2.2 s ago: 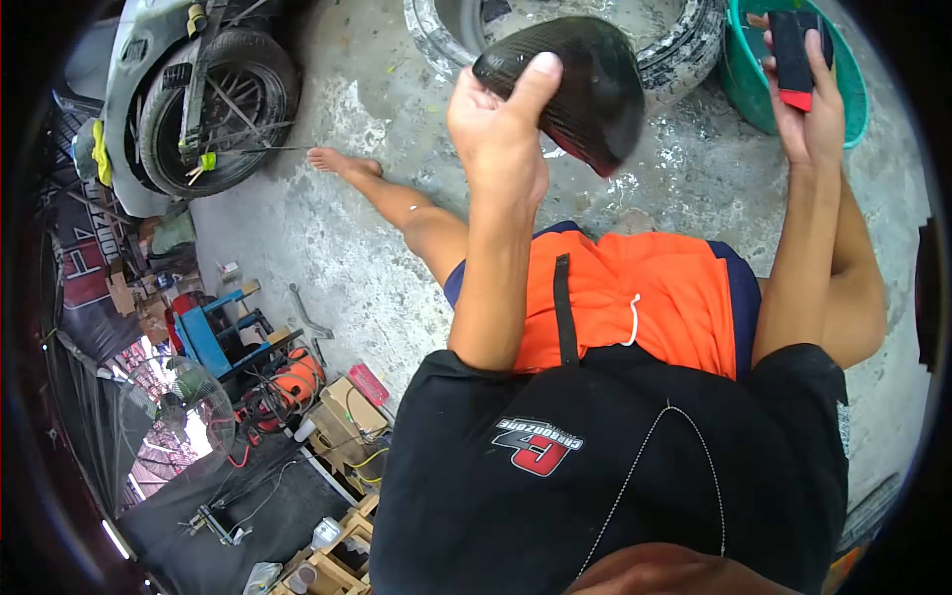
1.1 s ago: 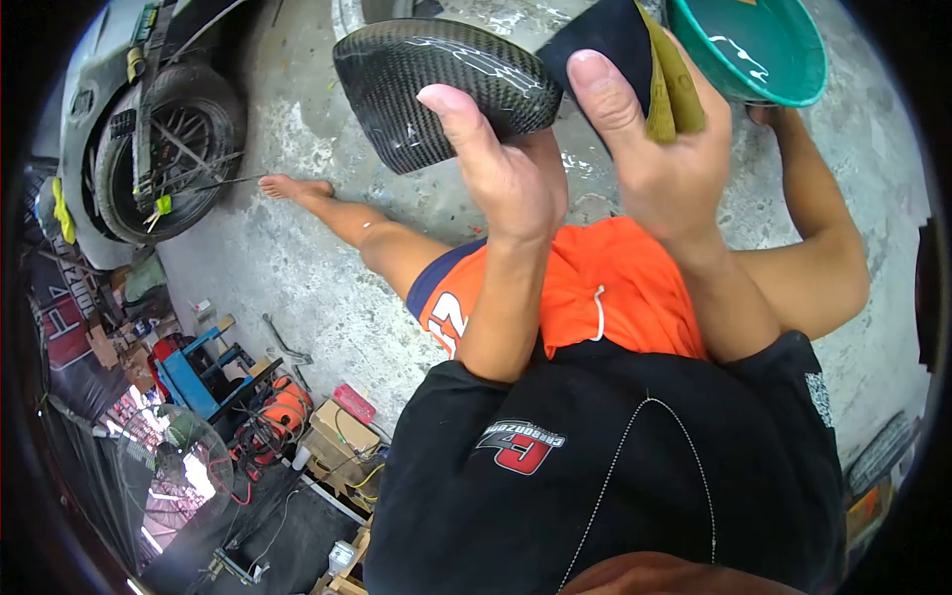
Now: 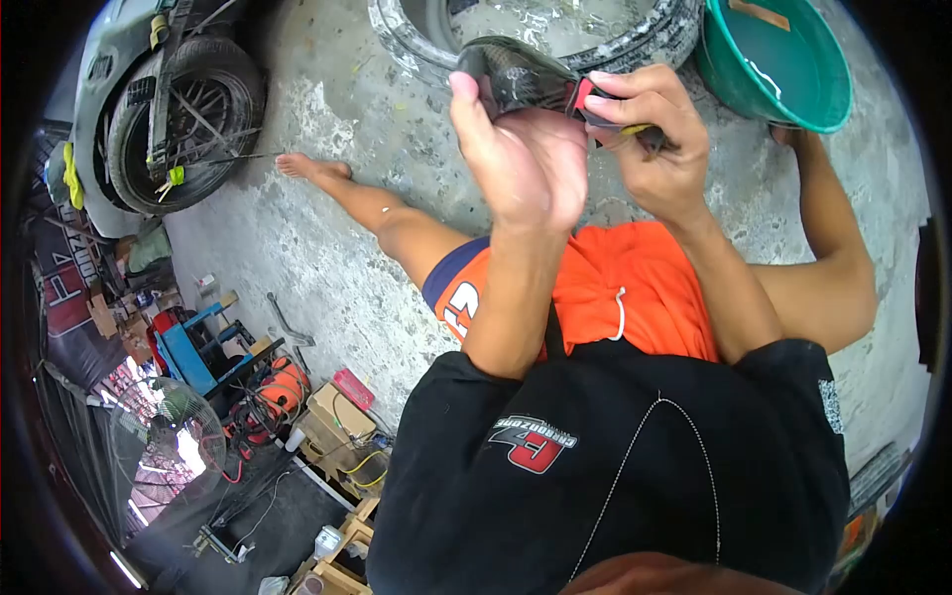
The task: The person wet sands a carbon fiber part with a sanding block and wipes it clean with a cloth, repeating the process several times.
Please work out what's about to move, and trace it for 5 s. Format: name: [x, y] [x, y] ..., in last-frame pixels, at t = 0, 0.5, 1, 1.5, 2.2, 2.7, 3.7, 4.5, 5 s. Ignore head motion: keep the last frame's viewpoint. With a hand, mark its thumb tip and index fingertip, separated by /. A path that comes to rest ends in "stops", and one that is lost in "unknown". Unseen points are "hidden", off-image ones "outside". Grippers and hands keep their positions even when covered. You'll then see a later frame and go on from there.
carbon fiber mirror cover: [518, 77] [509, 83] [470, 75] [460, 93] [514, 78] [563, 62] [570, 90] [574, 68] [564, 88]
red and black sanding block with sandpaper: [613, 110] [572, 116] [609, 113] [532, 163] [645, 76] [684, 61] hidden [538, 135] [607, 86]
left hand: [455, 72]/[521, 39] [474, 93]/[534, 68] [354, 104]/[411, 37] [390, 106]/[461, 64] [427, 106]/[454, 59] [483, 104]/[526, 68] [498, 108]/[539, 91] [506, 109]/[538, 95] [505, 99]/[538, 89]
right hand: [598, 122]/[585, 101] [582, 116]/[550, 104] [610, 134]/[594, 113] [544, 160]/[519, 151] [652, 48]/[628, 42] [680, 48]/[661, 37] [755, 84]/[757, 85] [566, 138]/[541, 114] [629, 97]/[599, 63]

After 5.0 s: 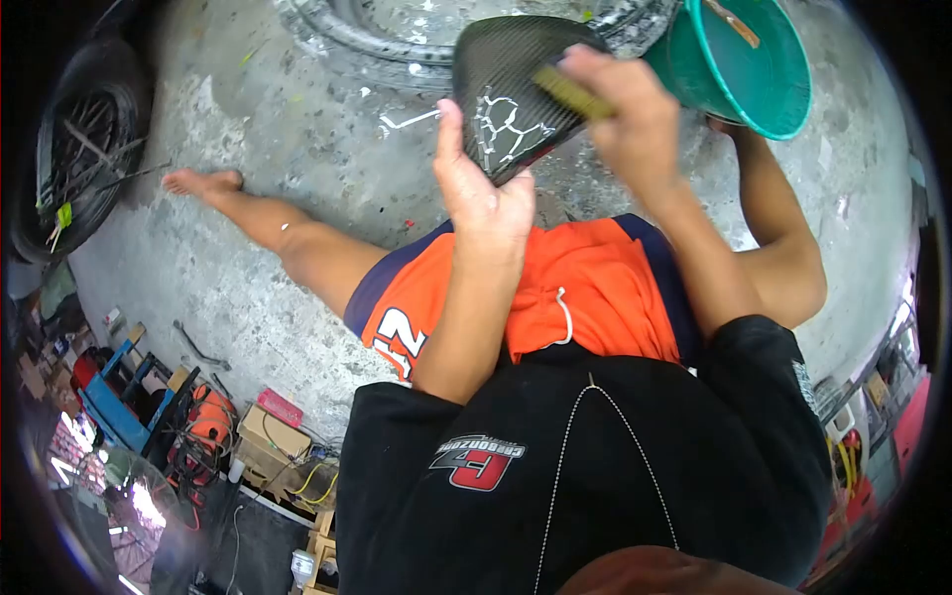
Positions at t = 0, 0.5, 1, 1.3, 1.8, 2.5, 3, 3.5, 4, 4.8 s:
carbon fiber mirror cover: [518, 86] [515, 86] [517, 83] [529, 86] [515, 82] [522, 85] [520, 65] [559, 47] [280, 102] [198, 143]
red and black sanding block with sandpaper: [574, 89] [610, 85] [569, 120] [671, 48] [595, 105] [620, 71] [711, 73] [727, 82] [618, 22] [629, 29]
left hand: [445, 98]/[483, 84] [435, 96]/[473, 78] [433, 103]/[467, 83] [428, 95]/[476, 75] [432, 97]/[451, 86] [433, 99]/[452, 90] [394, 126]/[431, 96] [388, 181]/[323, 92] [295, 151]/[189, 108] [215, 192]/[156, 185]
right hand: [596, 102]/[573, 63] [581, 74]/[591, 54] [571, 101]/[571, 84] [648, 38]/[654, 43] [623, 118]/[611, 80] [628, 97]/[618, 58] [705, 63]/[696, 64] [724, 74]/[714, 56] [637, 39]/[641, 8] unknown

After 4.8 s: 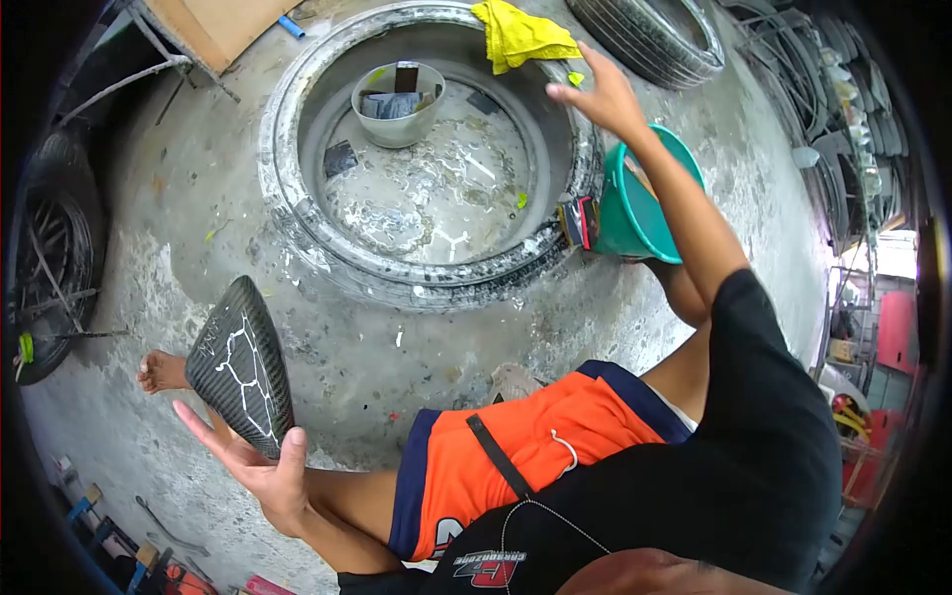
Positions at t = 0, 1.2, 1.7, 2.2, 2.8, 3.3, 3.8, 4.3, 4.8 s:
carbon fiber mirror cover: [242, 364] [300, 383] [572, 236] [655, 355] [564, 384] [619, 345] [649, 245] [532, 252] [601, 326]
yellow microfiber cloth: [521, 36] [682, 183] [651, 373] [644, 216] [681, 357] [649, 269] [639, 365] [604, 407] [696, 387]
left hand: [291, 427]/[184, 397] [361, 458]/[297, 390] [609, 396]/[617, 356] [660, 435]/[640, 377] [618, 420]/[603, 378] [646, 413]/[622, 346] [561, 507]/[617, 333] [454, 496]/[441, 379] [615, 413]/[618, 374]
right hand: [549, 93]/[579, 37] [774, 191]/[727, 145] [636, 447]/[687, 391] [698, 186]/[653, 172] [669, 438]/[700, 361] [708, 262]/[648, 196] [633, 430]/[664, 381] [615, 449]/[625, 457] [677, 451]/[718, 399]

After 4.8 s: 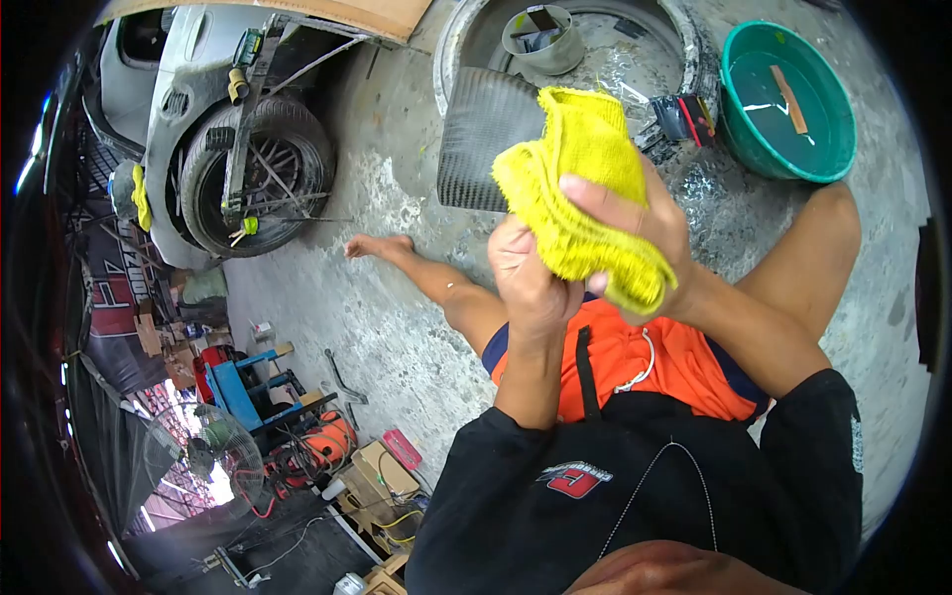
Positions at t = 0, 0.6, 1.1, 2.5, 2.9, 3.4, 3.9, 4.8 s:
carbon fiber mirror cover: [491, 137] [575, 217] [551, 220] [527, 195] [513, 168] [574, 234] [513, 220] [523, 240]
yellow microfiber cloth: [580, 193] [614, 147] [617, 141] [623, 143] [614, 138] [580, 157] [655, 108] [679, 99]
left hand: [542, 224]/[559, 195] [609, 291]/[586, 317] [521, 326]/[553, 286] [432, 297]/[427, 230] [416, 261]/[431, 188] [543, 275]/[580, 195] [385, 333]/[393, 281] [382, 330]/[373, 266]
right hand: [579, 276]/[563, 191] [608, 127]/[577, 88] [628, 86]/[571, 99] [619, 95]/[584, 99] [627, 139]/[617, 96] [616, 189]/[602, 112] [686, 55]/[642, 43] [713, 59]/[672, 54]

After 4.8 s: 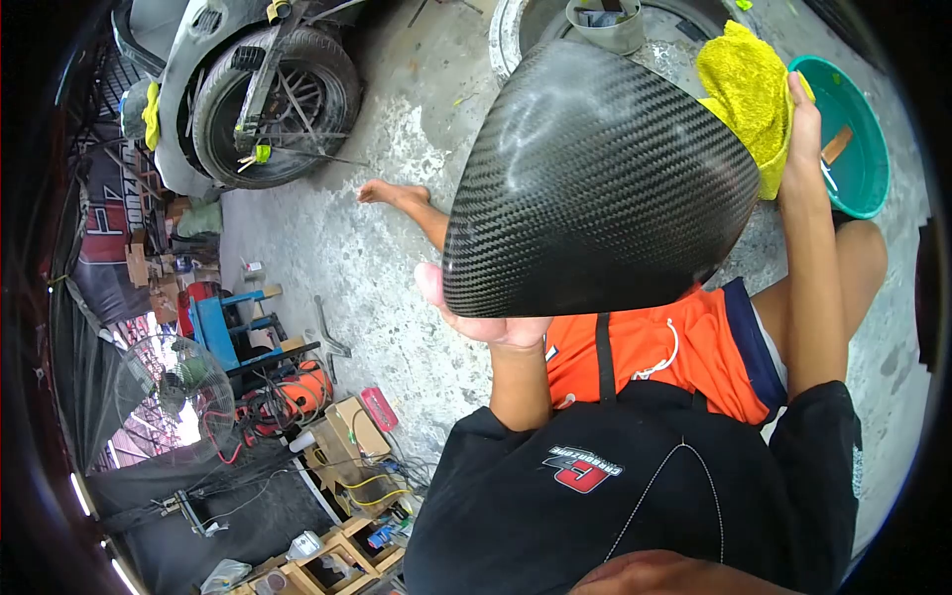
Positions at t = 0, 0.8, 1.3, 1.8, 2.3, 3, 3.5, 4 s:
carbon fiber mirror cover: [592, 190] [614, 173] [608, 173] [605, 173] [604, 174] [580, 176] stops
left hand: [420, 259]/[414, 190] [669, 314]/[651, 261] [663, 301]/[649, 270] [663, 300]/[649, 269] [659, 306]/[650, 277] [612, 329]/[606, 296] [536, 332]/[555, 274] [467, 289]/[466, 216]

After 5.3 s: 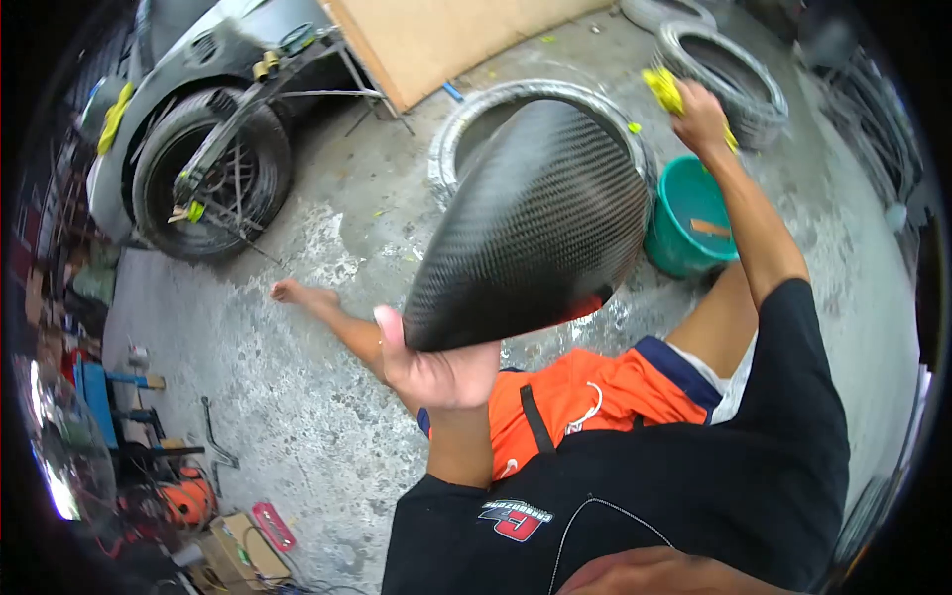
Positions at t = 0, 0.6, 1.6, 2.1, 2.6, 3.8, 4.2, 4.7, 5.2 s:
carbon fiber mirror cover: [533, 223] [464, 193] [442, 273] [439, 297] [409, 330] [533, 209] [577, 172] [687, 147] [650, 186]
yellow microfiber cloth: [672, 97] [799, 240] [779, 246] [777, 246] [778, 247] [781, 252] [765, 156] outside [709, 13]
left hand: [353, 329]/[418, 265] [319, 301]/[380, 240] [526, 456]/[499, 434] [530, 483]/[494, 464] [501, 510]/[470, 488] [266, 308]/[247, 285] [306, 281]/[330, 217] [726, 180]/[730, 256] [383, 281]/[459, 216]
right hand: [676, 107]/[675, 80] [761, 222]/[768, 218] [735, 254]/[745, 249] [733, 257]/[744, 250] [731, 256]/[743, 248] [735, 264]/[743, 258] [733, 240]/[740, 236] outside [691, 3]/outside

